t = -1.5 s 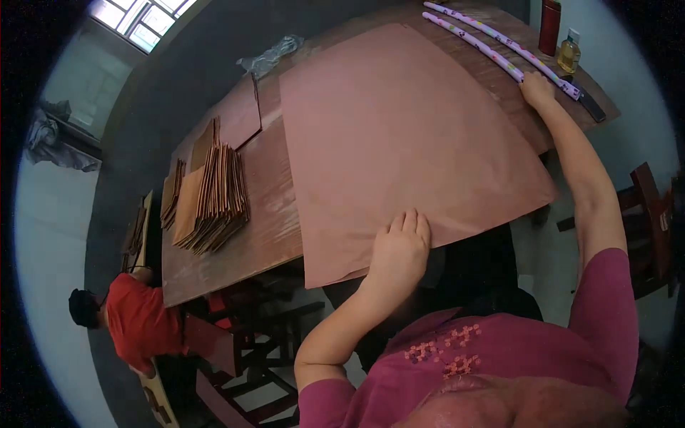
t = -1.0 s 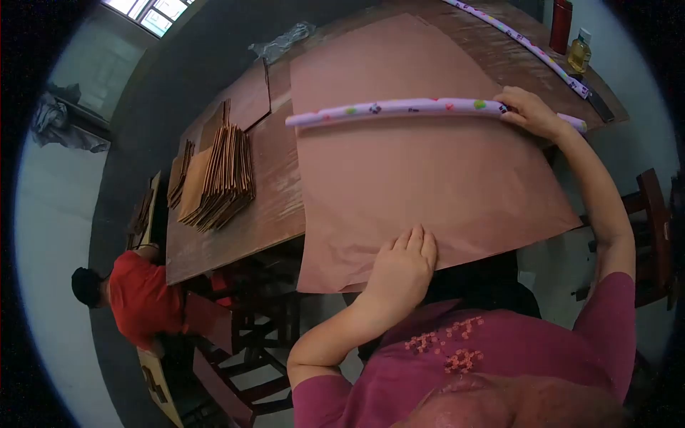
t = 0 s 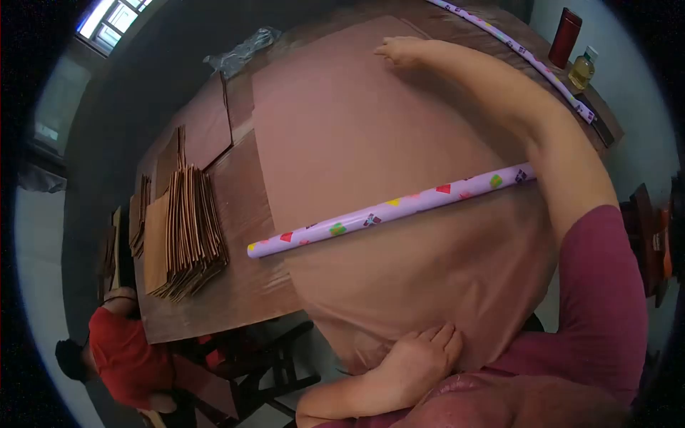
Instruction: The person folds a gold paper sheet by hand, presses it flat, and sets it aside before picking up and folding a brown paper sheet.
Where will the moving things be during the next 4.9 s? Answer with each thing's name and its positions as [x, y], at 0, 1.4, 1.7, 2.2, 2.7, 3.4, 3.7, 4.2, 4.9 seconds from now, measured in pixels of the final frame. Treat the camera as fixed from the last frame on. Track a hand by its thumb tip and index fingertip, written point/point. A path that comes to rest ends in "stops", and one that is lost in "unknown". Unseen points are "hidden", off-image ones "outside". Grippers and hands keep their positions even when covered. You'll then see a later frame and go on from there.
gold paper sheet with brown back: [396, 182] hidden [510, 382] [496, 365] [471, 302] [498, 261] [494, 269] [485, 235] [498, 252]

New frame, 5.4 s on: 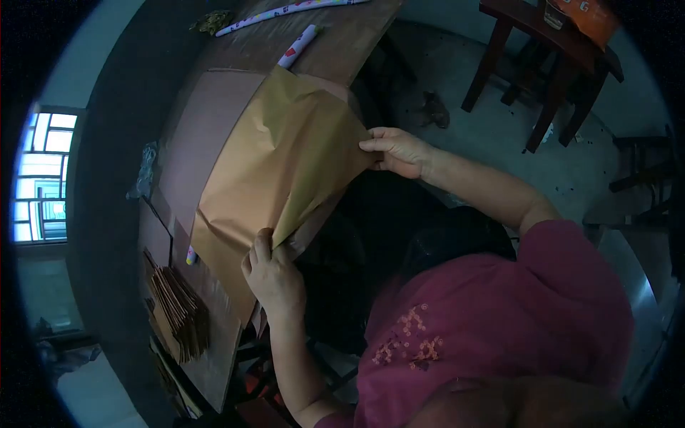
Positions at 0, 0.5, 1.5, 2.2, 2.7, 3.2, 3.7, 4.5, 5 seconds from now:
gold paper sheet with brown back: [278, 171] [285, 174] [273, 232] [275, 240] [271, 232] [272, 217] [226, 226] [193, 185] [197, 166]
left hand: [281, 252]/[277, 242] [299, 257]/[297, 253] [246, 334]/[256, 315] [255, 320]/[261, 313] [251, 321]/[251, 315] [224, 324]/[228, 313] [188, 313]/[179, 298] [141, 273]/[138, 265] [138, 269]/[135, 260]
right hand: [360, 140]/[354, 137] [374, 135]/[371, 135] [380, 113]/[373, 113] [375, 108]/[371, 109] [379, 132]/[368, 104] [371, 121]/[358, 120] [318, 90]/[285, 80] [243, 66]/[225, 53] [233, 42]/[251, 45]

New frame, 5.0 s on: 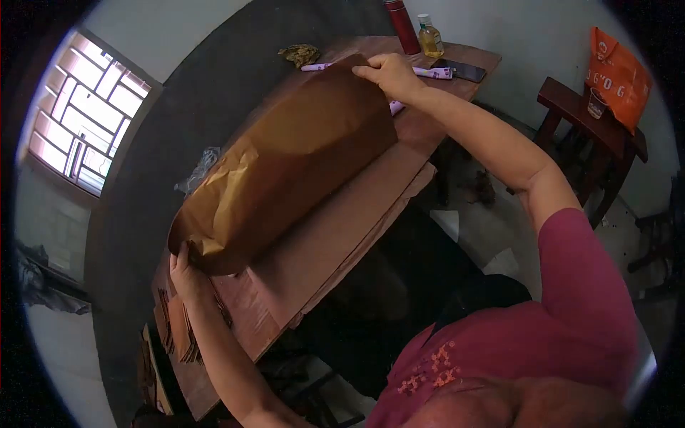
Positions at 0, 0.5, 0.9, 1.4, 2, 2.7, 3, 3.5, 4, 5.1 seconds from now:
gold paper sheet with brown back: [289, 166] [281, 160] [254, 169] [257, 172] [275, 194] [302, 190] [315, 210] [314, 203] [314, 198] [305, 208]
left hand: [182, 242]/[182, 233] [173, 238]/[174, 228] [160, 233]/[160, 224] [152, 233]/[155, 220] [154, 219]/[157, 209] [234, 270]/[241, 264] [259, 287]/[267, 284] [257, 286]/[258, 282] [258, 289]/[258, 288] [263, 290]/[264, 298]
right hand: [352, 69]/[364, 78] [343, 55]/[354, 62] [326, 41]/[317, 44] [317, 31]/[312, 35] [309, 39]/[305, 40] [386, 127]/[383, 129] [405, 152]/[400, 153] [397, 154]/[405, 151] [390, 149]/[396, 148] [392, 147]/[402, 142]

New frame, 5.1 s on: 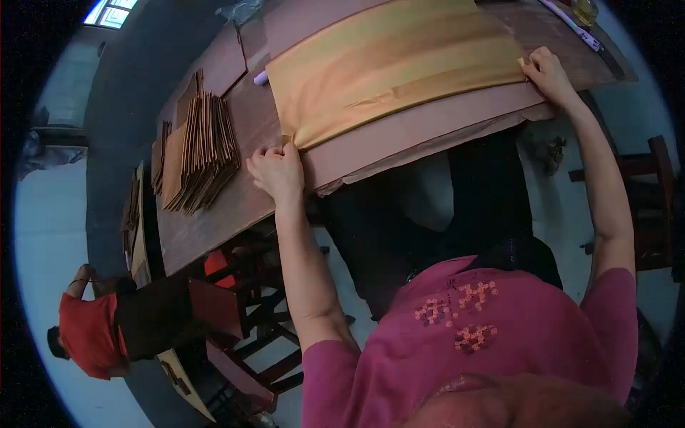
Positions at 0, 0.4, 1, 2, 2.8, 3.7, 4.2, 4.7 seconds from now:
left hand: [287, 146]/[284, 156] [290, 146]/[281, 156] [294, 139]/[291, 130] [348, 128]/[292, 133] [353, 128]/[288, 134] [355, 127]/[291, 132] [356, 130]/[290, 136] [283, 164]/[250, 177]
right hand: [523, 62]/[533, 65] [520, 61]/[529, 68] [526, 62]/[528, 44] [531, 65]/[520, 53] [529, 62]/[530, 45] [521, 88]/[525, 64] [471, 108]/[476, 71] [483, 101]/[492, 69]

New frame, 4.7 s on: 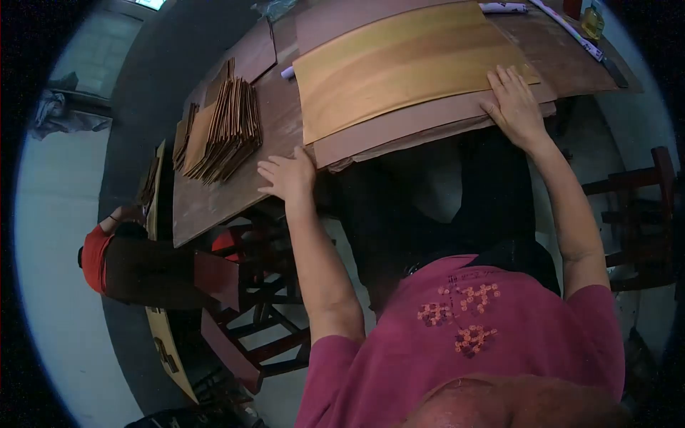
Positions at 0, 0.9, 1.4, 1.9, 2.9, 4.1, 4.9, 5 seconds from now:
purple patterned rod: [502, 9] [502, 9] [502, 9] [489, 7] hidden [495, 59] [490, 69] [495, 71]
left hand: [300, 144]/[269, 153] [316, 139]/[309, 124] [446, 91]/[456, 70] [446, 89]/[456, 70] [446, 91]/[455, 70] [420, 83]/[426, 71] [412, 82]/[408, 72] [388, 93]/[380, 87]
right hand: [484, 100]/[494, 71] [483, 102]/[494, 73] [491, 101]/[498, 71] [498, 14]/outside unknown

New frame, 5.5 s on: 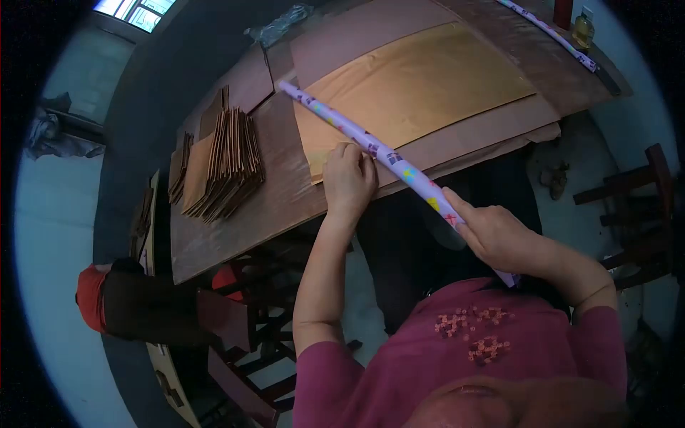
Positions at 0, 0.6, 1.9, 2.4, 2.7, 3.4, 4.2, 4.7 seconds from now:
purple patterned rod: [394, 160] [421, 121] [374, 132] [431, 45] stops
left hand: [365, 159]/[358, 156] [338, 146]/[334, 139] [208, 257]/[207, 253] [323, 159]/[321, 129] [350, 140]/[346, 110] [341, 83]/[342, 74] [278, 116]/[272, 105] [326, 99]/[316, 83]
right hand: [463, 225]/[455, 185] [500, 215]/[478, 178] [379, 194]/[362, 142] [399, 98]/[410, 73] [327, 90]/[330, 69] [386, 51]/[389, 38] [383, 53]/[387, 42] [381, 38]/[386, 32]

